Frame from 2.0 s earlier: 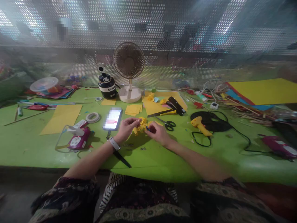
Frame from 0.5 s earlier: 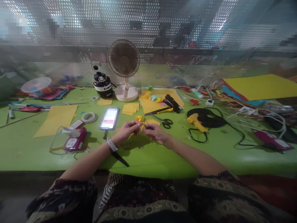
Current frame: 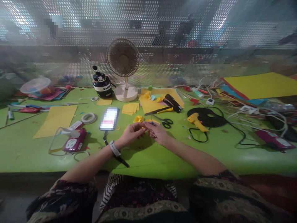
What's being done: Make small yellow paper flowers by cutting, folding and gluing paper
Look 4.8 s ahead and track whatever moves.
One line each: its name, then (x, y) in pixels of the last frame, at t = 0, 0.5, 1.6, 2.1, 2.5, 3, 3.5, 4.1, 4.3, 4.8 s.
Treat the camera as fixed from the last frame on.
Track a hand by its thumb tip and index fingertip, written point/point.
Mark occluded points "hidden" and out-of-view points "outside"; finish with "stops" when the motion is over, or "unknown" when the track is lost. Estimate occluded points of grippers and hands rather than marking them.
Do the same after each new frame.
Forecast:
left hand: (147, 129)/(146, 129) (147, 129)/(146, 130) (140, 123)/(140, 123) (140, 125)/(141, 123) stops
right hand: (144, 123)/(144, 125) (144, 123)/(144, 126) (145, 124)/(145, 129) (145, 124)/(147, 131) (144, 124)/(147, 131) (144, 126)/(145, 132) (144, 127)/(142, 130) (144, 127)/(143, 132) (143, 127)/(143, 133) (143, 128)/(141, 131)

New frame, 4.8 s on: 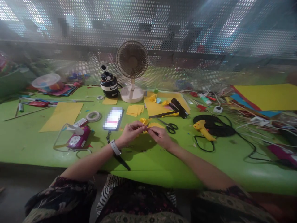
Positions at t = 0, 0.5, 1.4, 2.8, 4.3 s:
small yellow paper flower: (146, 129) (145, 128) (145, 127) (145, 126) (135, 125)
left hand: (146, 128)/(146, 128) (145, 128)/(144, 128) (143, 125)/(143, 125) (145, 126)/(145, 122) (135, 115)/(136, 117)
right hand: (147, 131)/(144, 134) (146, 131)/(143, 129) (148, 130)/(143, 129) (148, 131)/(143, 127) (149, 132)/(148, 131)

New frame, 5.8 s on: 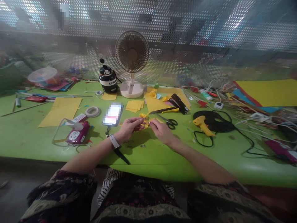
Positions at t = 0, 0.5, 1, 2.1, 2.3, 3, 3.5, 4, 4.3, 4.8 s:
right hand: (148, 123)/(150, 128) (149, 122)/(151, 129) (149, 121)/(150, 129) (146, 127)/(146, 126) (147, 125)/(145, 127) (147, 126)/(146, 127) (147, 126)/(145, 128) (148, 126)/(145, 125) stops

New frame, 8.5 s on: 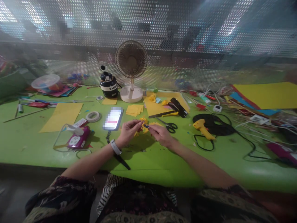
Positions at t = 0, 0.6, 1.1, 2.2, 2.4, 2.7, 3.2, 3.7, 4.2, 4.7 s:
left hand: (143, 125)/(143, 123) (144, 125)/(142, 126) (144, 127)/(141, 127) (144, 126)/(142, 125) (144, 125)/(142, 124) (144, 126)/(142, 126) (146, 131)/(145, 129) (146, 131)/(147, 129) (146, 132)/(147, 130) (145, 129)/(144, 128)

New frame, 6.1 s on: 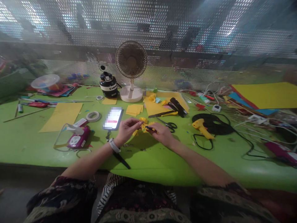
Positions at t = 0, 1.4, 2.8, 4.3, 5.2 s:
small yellow paper flower: (143, 126) (142, 124) (138, 121) (140, 122) (143, 121)
blue pen: (151, 129) (151, 128) (157, 120) (159, 141) (159, 141)
left hand: (143, 124)/(141, 123) (140, 120)/(139, 120) (137, 117)/(137, 117) (137, 121)/(137, 121) (141, 124)/(141, 118)
right hand: (147, 130)/(146, 127) (148, 129)/(145, 127) (154, 122)/(154, 124) (145, 122)/(145, 120) (146, 120)/(146, 120)

